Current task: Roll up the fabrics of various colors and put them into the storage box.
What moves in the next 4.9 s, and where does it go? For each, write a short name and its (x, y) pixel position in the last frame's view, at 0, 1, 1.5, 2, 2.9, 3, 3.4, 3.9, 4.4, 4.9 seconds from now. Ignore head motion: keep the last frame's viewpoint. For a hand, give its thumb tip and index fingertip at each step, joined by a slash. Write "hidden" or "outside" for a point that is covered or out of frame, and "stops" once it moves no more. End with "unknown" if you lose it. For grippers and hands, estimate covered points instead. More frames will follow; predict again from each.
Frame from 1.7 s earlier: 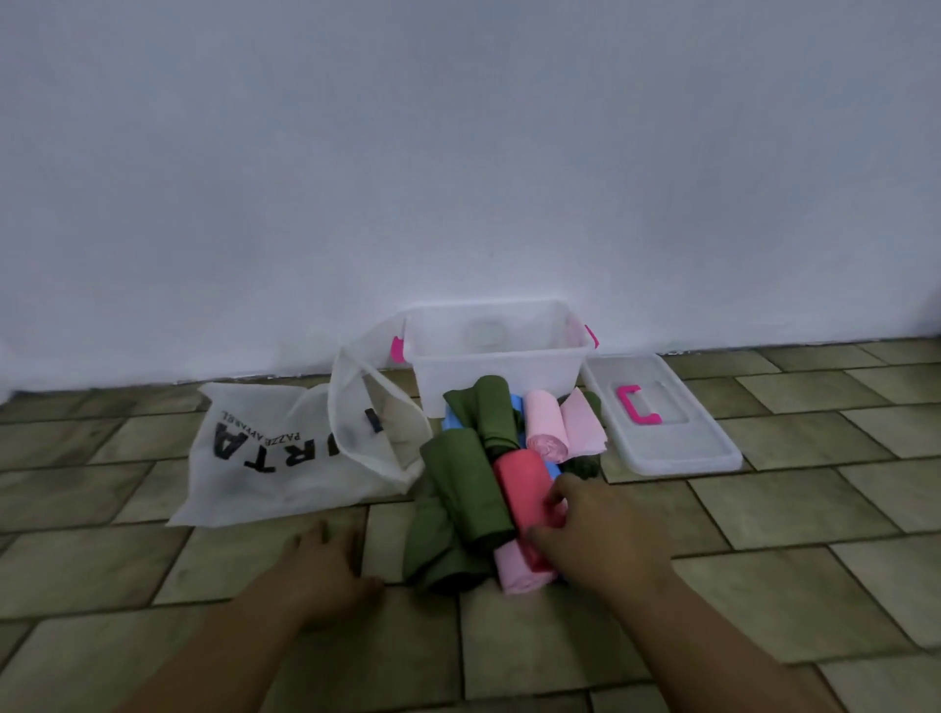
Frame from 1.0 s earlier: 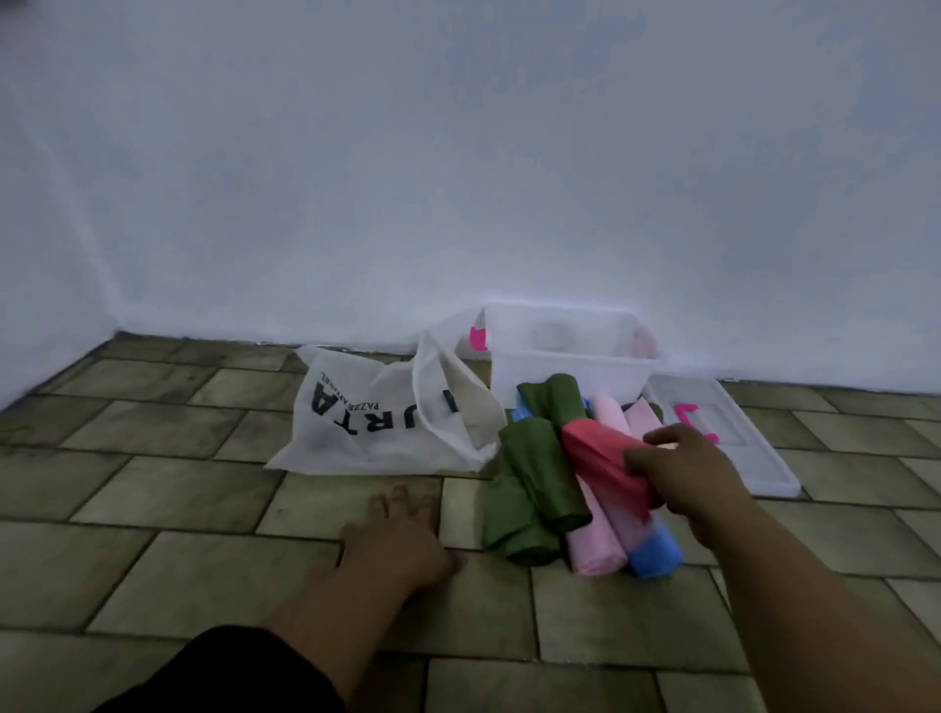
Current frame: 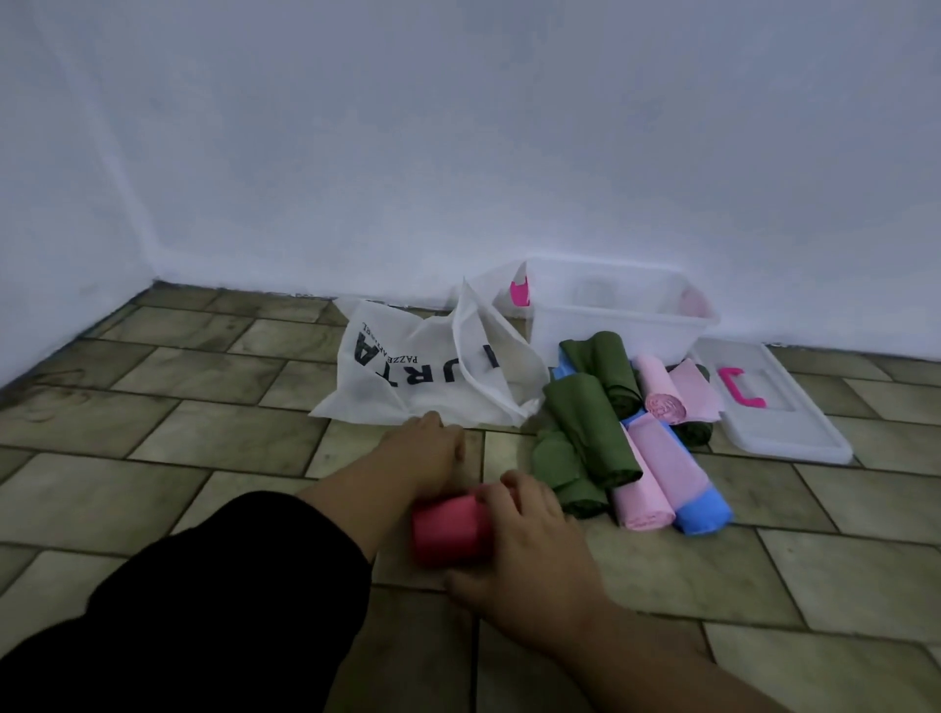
red fabric roll: (456, 529) (454, 510) (455, 508) (448, 499) (502, 430) (526, 385) (618, 258) (551, 335) (544, 347) (556, 311)
left hand: (463, 474)/(462, 453) (458, 470)/(435, 433) (441, 517)/(449, 483) (440, 479)/(409, 478) (498, 389)/(490, 365) (523, 343)/(512, 328) (572, 286)/(533, 272) (560, 294)/(518, 268) (561, 298)/(518, 270) (531, 327)/(512, 318)
right hand: (451, 572)/(473, 490) (483, 526)/(463, 476) (476, 499)/(470, 475) (480, 497)/(466, 477) (500, 423)/(509, 418) (524, 383)/(539, 371) (613, 262)/(624, 261) (556, 313)/(548, 316) (559, 321)/(556, 324) (606, 403)/(636, 413)

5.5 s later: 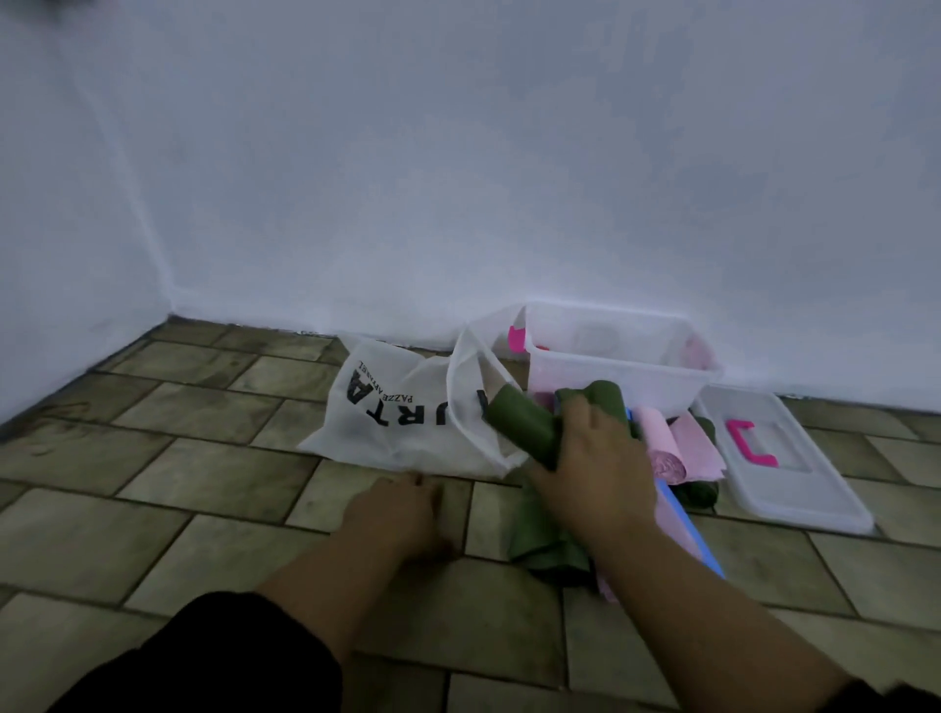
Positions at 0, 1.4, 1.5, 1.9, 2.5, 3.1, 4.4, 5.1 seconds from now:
dark green fabric roll: (532, 426) (450, 577) (450, 574) (460, 572) (521, 487) (601, 338) (572, 352) (572, 352)
dark green fabric roll: (545, 538) (545, 538) (545, 538) (545, 538) (545, 538) (545, 538) (525, 494) (510, 584)
left hand: (454, 543)/(436, 488) (449, 559)/(446, 544) (458, 549)/(439, 560) (460, 518)/(425, 504) (532, 407)/(519, 382) (560, 344)/(533, 331) (463, 558)/(446, 481) (493, 541)/(502, 508)
right hand: (531, 455)/(556, 420) (473, 585)/(471, 555) (474, 588)/(473, 551) (475, 587)/(477, 556) (506, 473)/(526, 455) (596, 334)/(614, 338) (527, 529)/(522, 487) (539, 609)/(504, 591)

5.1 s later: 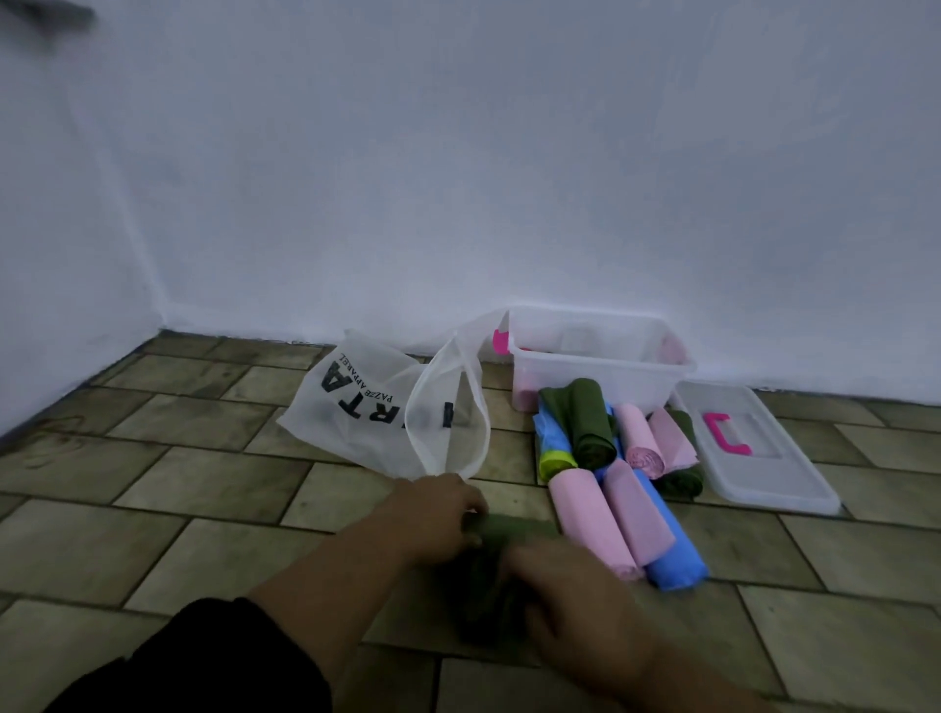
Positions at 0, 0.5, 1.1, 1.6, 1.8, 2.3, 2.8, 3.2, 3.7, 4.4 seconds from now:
dark green fabric roll: (497, 570) (503, 561) (479, 486) (471, 550) (492, 577) (468, 571) (502, 549) (497, 558) (507, 548) (498, 557)
left hand: (480, 531)/(489, 501) (476, 553)/(496, 522) (514, 498)/(529, 518) (453, 419)/(448, 395) (498, 492)/(510, 465) (457, 539)/(454, 523) (481, 566)/(499, 529) (501, 613)/(519, 553) (507, 581)/(510, 541) (491, 546)/(482, 526)
right hand: (523, 589)/(491, 574) (525, 569)/(504, 517) (482, 546)/(490, 524) (471, 632)/(462, 550) (526, 546)/(508, 513) (476, 607)/(472, 539) (484, 592)/(486, 559) (505, 552)/(500, 530) (503, 586)/(518, 562) (512, 573)/(508, 536)

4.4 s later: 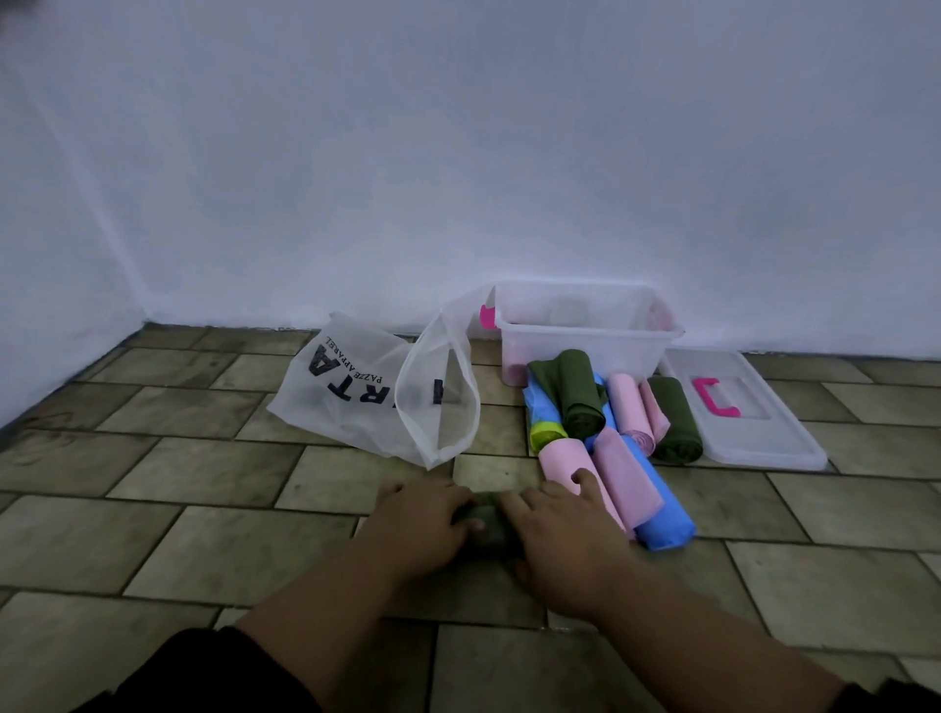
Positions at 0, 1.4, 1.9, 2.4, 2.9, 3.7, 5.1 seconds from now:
dark green fabric roll: (490, 525) (601, 290) (561, 327) (563, 327) stops
pink fabric roll: (578, 478) (578, 478) (578, 478) (578, 478) (563, 477) (510, 527) (525, 515)
left hand: (483, 516)/(474, 497) (544, 299)/(511, 293) (538, 317)/(502, 292) (538, 316)/(503, 296) (503, 523)/(501, 496) (538, 470)/(525, 475) (512, 478)/(487, 456)
right hand: (503, 540)/(499, 505) (607, 281)/(607, 284) (578, 345)/(585, 347) (574, 324)/(580, 325) (573, 491)/(569, 459) (562, 556)/(528, 503) (538, 513)/(538, 491)

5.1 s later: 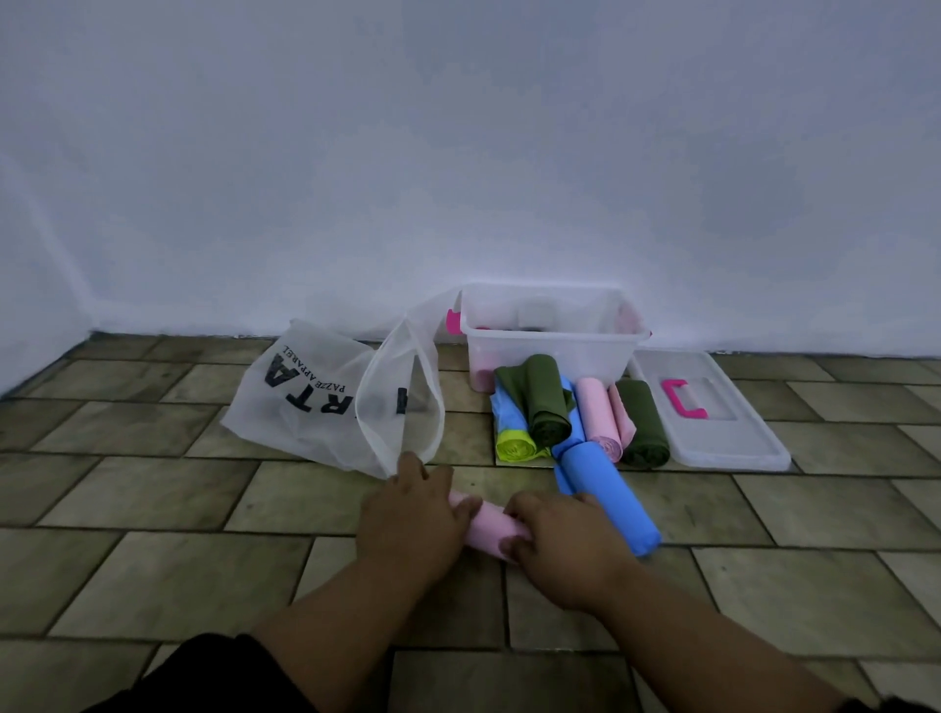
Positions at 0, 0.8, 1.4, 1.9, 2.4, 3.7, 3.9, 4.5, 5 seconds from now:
pink fabric roll: (490, 528) (534, 469) (579, 321) (559, 339) (561, 331) stops
blue fabric roll: (607, 497) (607, 497) (607, 497) (607, 497) (607, 497) (518, 561) (548, 555) (525, 576) (530, 570)
left hand: (475, 491)/(451, 467) (548, 422)/(515, 377) (518, 323)/(483, 296) (518, 325)/(487, 296) (523, 319)/(497, 301) (530, 511)/(532, 479) (542, 576)/(540, 523) (522, 512)/(523, 503) (533, 565)/(525, 528)
right hand: (500, 528)/(501, 503) (539, 469)/(534, 453) (581, 321)/(586, 324) (572, 348)/(577, 347) (582, 366)/(595, 373) (547, 573)/(525, 527) (546, 584)/(560, 504) (559, 593)/(541, 543) (562, 597)/(556, 552)

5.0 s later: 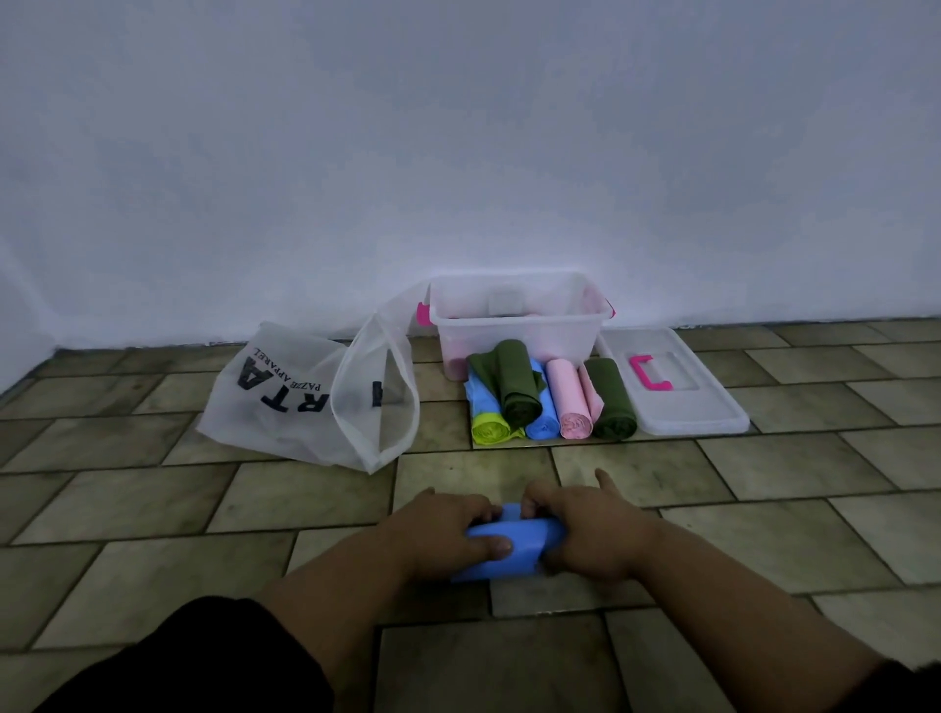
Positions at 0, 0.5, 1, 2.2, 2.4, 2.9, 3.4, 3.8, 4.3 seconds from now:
blue fabric roll: (509, 544) (499, 547) (496, 532) (548, 322) (544, 320) (552, 320) (549, 311) (549, 311) hidden
dark green fabric roll: (516, 382) (516, 382) (516, 382) (516, 382) (516, 382) (516, 382) (514, 378) (517, 425) (525, 499)
left hand: (509, 537)/(502, 504) (501, 516)/(458, 489) (503, 483)/(463, 444) (476, 311)/(458, 286) (477, 310)/(458, 286) (478, 311)/(458, 290) (479, 505)/(471, 472) (464, 526)/(470, 462) (521, 462)/(524, 440)
right hand: (538, 564)/(530, 523) (530, 555)/(513, 509) (497, 554)/(523, 534) (546, 321)/(555, 316) (550, 312)/(557, 313) (548, 308)/(549, 310) (505, 382)/(530, 341) (550, 474)/(538, 434) (565, 537)/(552, 510)

